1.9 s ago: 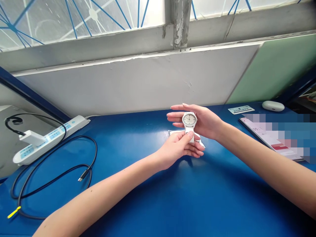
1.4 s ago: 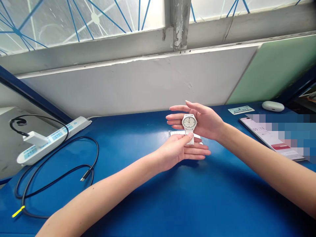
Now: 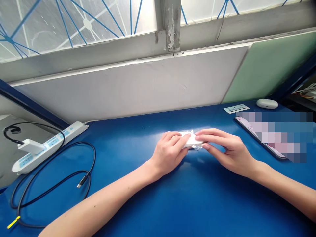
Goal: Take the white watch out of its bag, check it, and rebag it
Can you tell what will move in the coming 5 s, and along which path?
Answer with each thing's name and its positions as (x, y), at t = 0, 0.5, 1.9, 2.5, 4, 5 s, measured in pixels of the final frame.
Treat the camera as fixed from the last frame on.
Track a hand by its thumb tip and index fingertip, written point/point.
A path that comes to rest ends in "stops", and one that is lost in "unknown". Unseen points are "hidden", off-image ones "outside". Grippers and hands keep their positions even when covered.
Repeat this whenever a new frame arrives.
clear plastic bag with white card: (194, 144) (188, 141) stops
left hand: (188, 146)/(193, 138) (186, 149)/(188, 131) (183, 149)/(188, 136) (184, 150)/(187, 136) (185, 152)/(188, 136) (185, 153)/(187, 136)
right hand: (204, 146)/(195, 140) (211, 138)/(205, 137) (201, 142)/(194, 135) (203, 144)/(193, 139) (203, 154)/(193, 140) (202, 148)/(193, 142)

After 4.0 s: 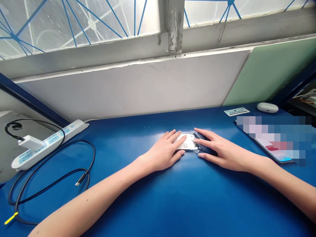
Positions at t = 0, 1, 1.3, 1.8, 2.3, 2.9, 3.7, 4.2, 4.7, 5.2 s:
clear plastic bag with white card: (188, 142) (188, 142) (189, 143) (190, 144) (189, 145) (188, 145) (189, 146) (191, 146) (190, 140) (194, 147)
left hand: (185, 153)/(187, 138) (184, 155)/(187, 138) (184, 155)/(187, 138) (184, 154)/(189, 140) (183, 154)/(191, 142) (184, 154)/(190, 142) (186, 155)/(189, 139) (186, 154)/(192, 141) (183, 149)/(188, 131) (186, 162)/(187, 128)
right hand: (202, 156)/(192, 142) (201, 150)/(192, 143) (200, 147)/(193, 143) (201, 147)/(191, 143) (199, 151)/(190, 142) (196, 167)/(191, 140) (199, 148)/(190, 141) (201, 144)/(192, 139) (206, 138)/(202, 138) (203, 132)/(199, 133)

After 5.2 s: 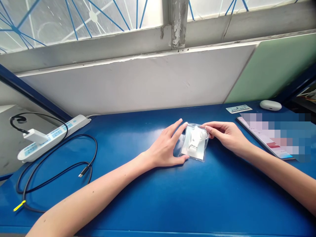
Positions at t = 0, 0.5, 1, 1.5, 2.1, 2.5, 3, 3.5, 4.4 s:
white wristwatch: (196, 138) (189, 141) (188, 139) stops
clear plastic bag with white card: (195, 142) (192, 145) (189, 143) stops
left hand: (186, 157)/(188, 124) (190, 160)/(186, 131) (189, 152)/(182, 130) (185, 152)/(181, 128) (184, 153)/(182, 128) stops
right hand: (204, 128)/(200, 129) (197, 145)/(191, 131) (196, 154)/(190, 128) (193, 150)/(186, 124) (196, 151)/(189, 125) (198, 154)/(189, 126) stops

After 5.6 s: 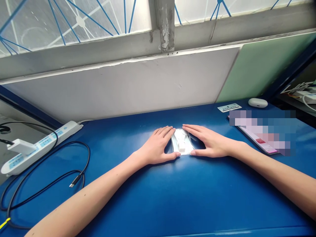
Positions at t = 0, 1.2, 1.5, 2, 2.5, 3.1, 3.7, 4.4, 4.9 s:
left hand: (180, 156)/(177, 130) (179, 149)/(175, 128) (177, 150)/(178, 130) (179, 149)/(174, 129) stops
right hand: (193, 155)/(183, 128) (191, 136)/(186, 128) (194, 142)/(186, 126) (194, 143)/(187, 127) (196, 142)/(188, 125) (196, 145)/(187, 127) (196, 148)/(187, 126) stops

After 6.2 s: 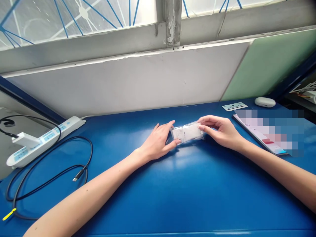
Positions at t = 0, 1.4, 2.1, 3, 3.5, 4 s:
left hand: (179, 141)/(176, 122) (180, 143)/(175, 128) (181, 146)/(176, 128) (181, 147)/(175, 131) stops
right hand: (199, 127)/(197, 125) (198, 143)/(191, 124) (198, 143)/(190, 124) (199, 144)/(190, 125) stops

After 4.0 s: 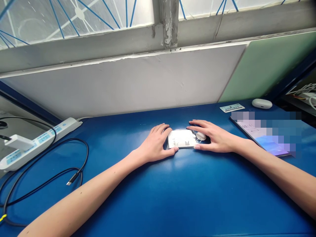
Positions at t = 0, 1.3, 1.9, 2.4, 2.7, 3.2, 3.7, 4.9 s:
right hand: (196, 148)/(187, 128) (189, 148)/(185, 132) (193, 139)/(183, 134) (194, 138)/(182, 135) (199, 138)/(184, 134) (198, 137)/(192, 141) (196, 137)/(188, 134) (192, 142)/(189, 139)

